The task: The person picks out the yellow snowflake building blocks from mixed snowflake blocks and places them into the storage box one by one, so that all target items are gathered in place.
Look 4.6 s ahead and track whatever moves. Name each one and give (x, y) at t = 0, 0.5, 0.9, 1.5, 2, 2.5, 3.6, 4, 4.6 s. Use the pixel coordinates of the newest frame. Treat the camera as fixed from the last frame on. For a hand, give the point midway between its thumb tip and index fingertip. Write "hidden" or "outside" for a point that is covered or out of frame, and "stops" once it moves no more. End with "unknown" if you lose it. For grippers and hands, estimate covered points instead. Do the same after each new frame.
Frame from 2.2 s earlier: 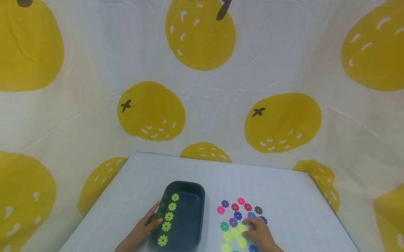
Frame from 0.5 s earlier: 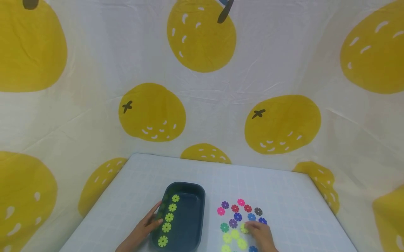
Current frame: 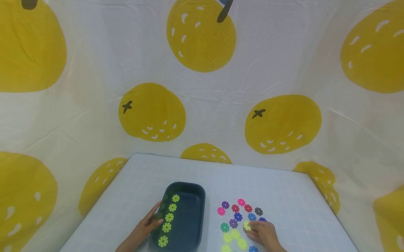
yellow snowflake block: (247, 226) (246, 221) (245, 217) (234, 209) (223, 202) (219, 199) (204, 198) (200, 194) (194, 192)

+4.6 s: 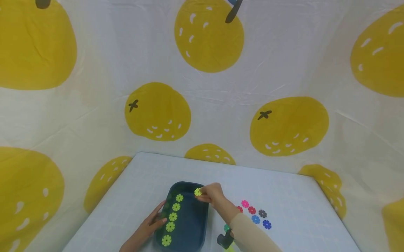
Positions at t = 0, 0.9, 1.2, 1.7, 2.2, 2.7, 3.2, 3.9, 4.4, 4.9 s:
yellow snowflake block: (198, 193) (190, 193) (190, 194) (189, 195) (190, 198) (191, 199) (187, 198) stops
right hand: (200, 191) (193, 191) (194, 192) (193, 194) (193, 195) (192, 195) (195, 193) (195, 188) (198, 188) (213, 193)

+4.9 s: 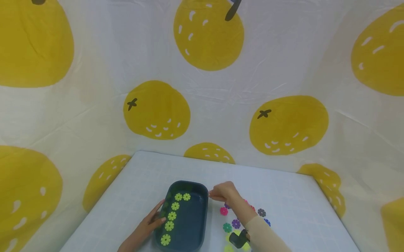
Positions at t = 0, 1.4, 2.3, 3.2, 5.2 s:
yellow snowflake block: hidden (237, 234) (237, 234) (239, 233) (245, 213)
right hand: (212, 192) (244, 229) (240, 238) (238, 238) (249, 216)

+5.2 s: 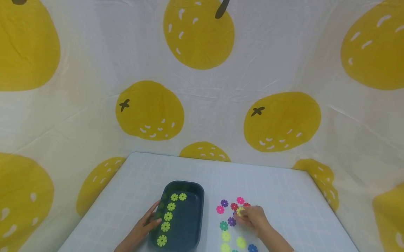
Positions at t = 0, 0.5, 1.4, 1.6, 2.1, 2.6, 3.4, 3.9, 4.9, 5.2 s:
yellow snowflake block: (241, 211) (237, 201) (225, 191) (222, 190) (208, 186) (199, 189) (190, 189) (186, 191) (185, 197) (185, 198)
right hand: (245, 214) (239, 200) (224, 191) (221, 190) (207, 187) (199, 189) (190, 189) (187, 191) (187, 195) (188, 198)

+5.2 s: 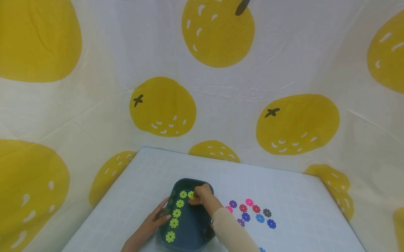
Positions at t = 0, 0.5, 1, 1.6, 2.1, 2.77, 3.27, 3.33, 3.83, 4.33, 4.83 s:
right hand: (197, 196) (195, 199) (197, 197) (198, 195) (200, 191) (210, 189) (220, 195) (222, 197) (240, 216) (248, 236) (252, 240)

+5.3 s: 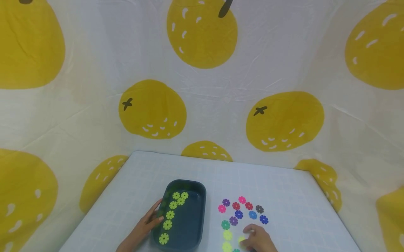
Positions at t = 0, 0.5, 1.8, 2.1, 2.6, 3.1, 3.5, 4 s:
yellow snowflake block: (242, 241) (243, 240) (246, 232) (245, 230) (245, 222) (244, 214) (243, 211) (240, 206)
right hand: (242, 243) (241, 246) (246, 237) (248, 233) (248, 224) (247, 215) (245, 212) (242, 207)

